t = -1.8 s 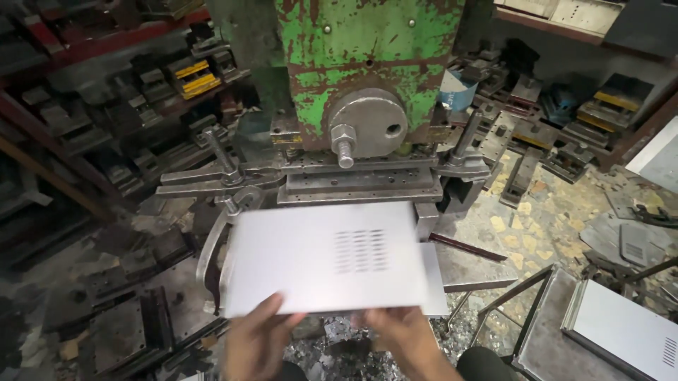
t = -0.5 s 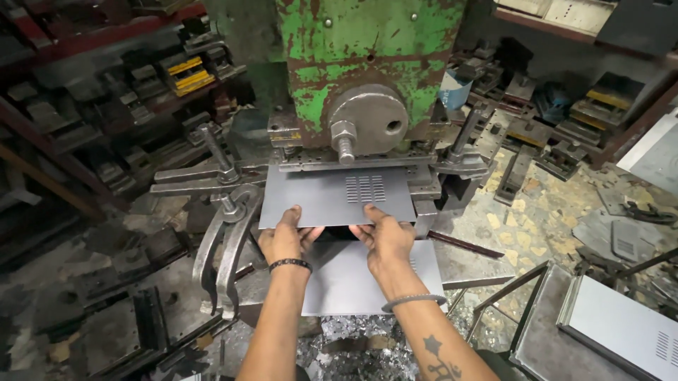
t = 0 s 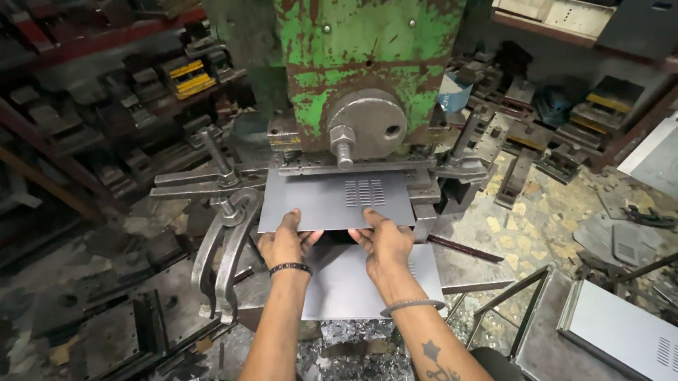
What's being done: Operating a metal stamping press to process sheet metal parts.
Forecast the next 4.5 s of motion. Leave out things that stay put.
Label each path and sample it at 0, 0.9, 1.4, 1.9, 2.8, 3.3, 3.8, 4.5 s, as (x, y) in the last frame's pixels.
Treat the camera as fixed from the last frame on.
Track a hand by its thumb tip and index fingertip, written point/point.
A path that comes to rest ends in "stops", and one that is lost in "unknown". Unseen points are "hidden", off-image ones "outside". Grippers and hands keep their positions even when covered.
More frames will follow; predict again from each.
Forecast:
grey vented metal sheet: (336, 201) (336, 200) (459, 243) (377, 289) (385, 267) (378, 263) (380, 260) (380, 258)
grey vented metal sheet: (355, 282) (355, 282) (349, 282) (336, 258) (389, 254) hidden hidden hidden
left hand: (294, 209)/(293, 221) (294, 206)/(297, 216) (315, 313)/(264, 324) (313, 346)/(309, 335) (320, 303)/(318, 298) (323, 273)/(310, 245) (322, 268)/(314, 253) (315, 269)/(302, 260)
right hand: (369, 211)/(367, 213) (369, 208)/(373, 212) (488, 270)/(499, 251) (363, 338)/(344, 314) (454, 261)/(452, 245) (435, 261)/(437, 227) (435, 258)/(447, 266) (434, 258)/(449, 242)

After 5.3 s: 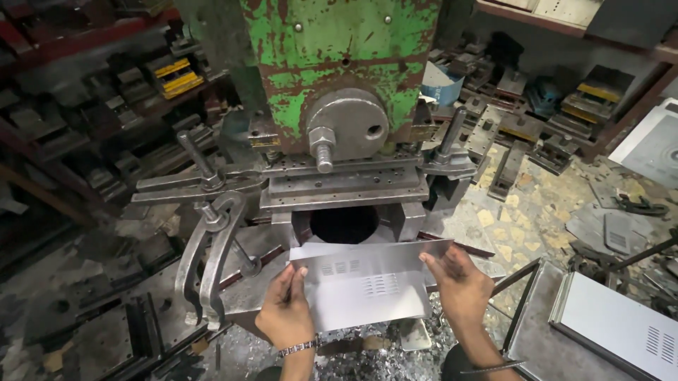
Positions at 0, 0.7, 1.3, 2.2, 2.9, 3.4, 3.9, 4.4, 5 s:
grey vented metal sheet: (369, 260) (369, 269) (368, 288) (369, 287) (369, 288) (368, 286) (366, 281) (361, 258) (362, 254)
left hand: (300, 273)/(291, 267) (298, 271)/(294, 265) (291, 279)/(291, 274) (295, 274)/(294, 268) (296, 277)/(294, 272) (295, 278)/(293, 272) (294, 274)/(292, 267) (288, 266)/(282, 259) (299, 260)/(285, 259)
right hand: (426, 259)/(446, 248) (427, 263)/(438, 256) (422, 273)/(437, 268) (421, 273)/(436, 268) (422, 273)/(434, 268) (419, 271)/(431, 265) (417, 265)/(429, 261) (415, 255)/(430, 261) (412, 252)/(433, 258)

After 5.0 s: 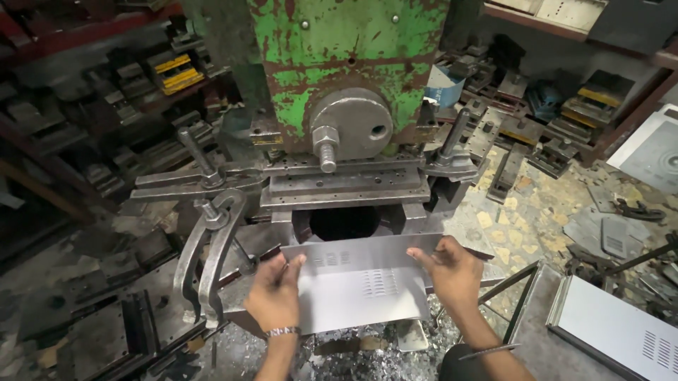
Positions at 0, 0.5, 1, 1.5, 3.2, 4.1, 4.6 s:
grey vented metal sheet: (362, 254) (361, 278) (359, 284) (402, 258) (349, 291) stops
left hand: (299, 260)/(284, 258) (296, 261)/(286, 259) (352, 288)/(311, 254) (387, 304)/(376, 272) unknown
right hand: (412, 253)/(433, 259) (412, 263)/(426, 258) (421, 262)/(436, 253) (520, 247)/(484, 236) (463, 277)/(451, 284) (448, 283)/(438, 290) (393, 330)/(387, 304)

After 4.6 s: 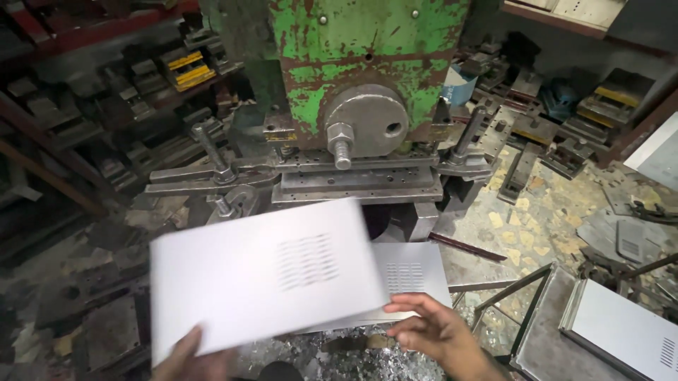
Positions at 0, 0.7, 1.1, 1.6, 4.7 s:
grey vented metal sheet: (265, 277) (371, 201) (352, 204) (331, 201) (360, 296)
left hand: (221, 362)/(227, 332) (321, 212)/(325, 217) (299, 209)/(303, 221) (283, 209)/(290, 220) (129, 370)/(130, 341)
right hand: (403, 326)/(396, 301) (402, 215)/(401, 216) (379, 212)/(379, 216) (362, 211)/(367, 218) (392, 328)/(387, 344)

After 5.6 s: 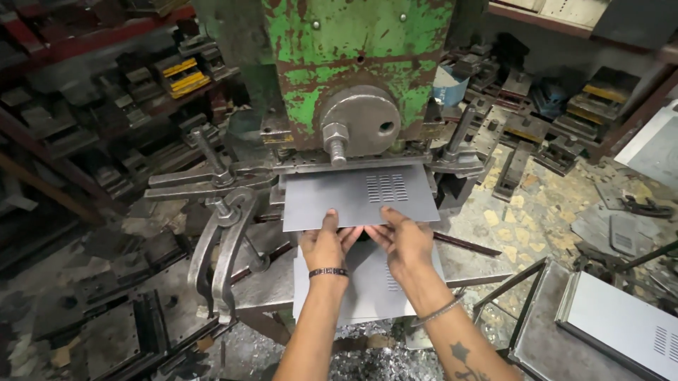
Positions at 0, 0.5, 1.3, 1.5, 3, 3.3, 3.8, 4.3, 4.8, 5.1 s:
grey vented metal sheet: (367, 282) (367, 282) (367, 282) (367, 282) (332, 248) (392, 236) hidden hidden hidden hidden
grey vented metal sheet: (359, 198) (337, 197) (336, 197) (337, 197) (364, 285) (383, 249) (378, 248) (379, 244) stops
left hand: (332, 211)/(336, 212) (309, 208)/(314, 217) (309, 207)/(313, 214) (309, 207)/(313, 211) (321, 314)/(321, 299) (316, 272)/(314, 267) (323, 256)/(304, 231) (310, 248)/(300, 240) stops
right hand: (387, 210)/(383, 211) (363, 206)/(363, 210) (362, 205)/(366, 210) (363, 205)/(366, 210) (402, 282)/(421, 255) (432, 251)/(437, 236) (425, 246)/(440, 214) (429, 241)/(442, 236) (423, 241)/(452, 233) (425, 241)/(451, 235)

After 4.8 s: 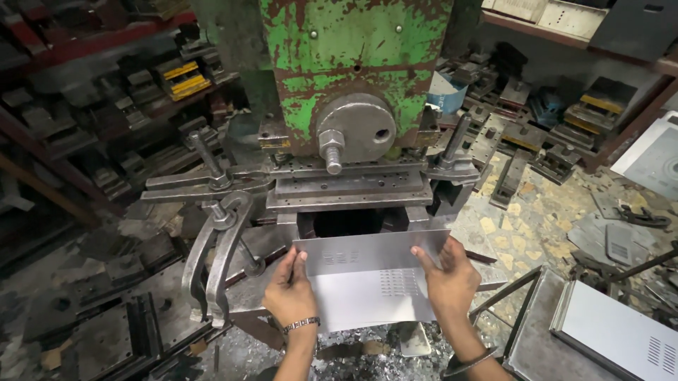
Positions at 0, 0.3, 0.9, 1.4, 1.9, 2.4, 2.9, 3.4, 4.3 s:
grey vented metal sheet: hidden hidden hidden hidden hidden hidden hidden (311, 288) (420, 267)
grey vented metal sheet: (370, 252) (372, 252) (371, 269) (368, 284) (368, 285) (370, 285) (369, 283) (394, 273) (360, 278)
left hand: (301, 256)/(292, 250) (300, 255)/(293, 249) (298, 261)/(296, 256) (293, 274)/(294, 268) (293, 274)/(294, 268) (294, 273)/(296, 265) (295, 271)/(297, 263) (313, 261)/(300, 254) (304, 280)/(307, 271)
right hand: (415, 252)/(445, 244) (418, 251)/(443, 246) (419, 258)/(434, 251) (416, 271)/(429, 261) (416, 272)/(429, 262) (416, 272)/(430, 261) (416, 270)/(428, 263) (439, 247)/(446, 245) (375, 302)/(373, 263)

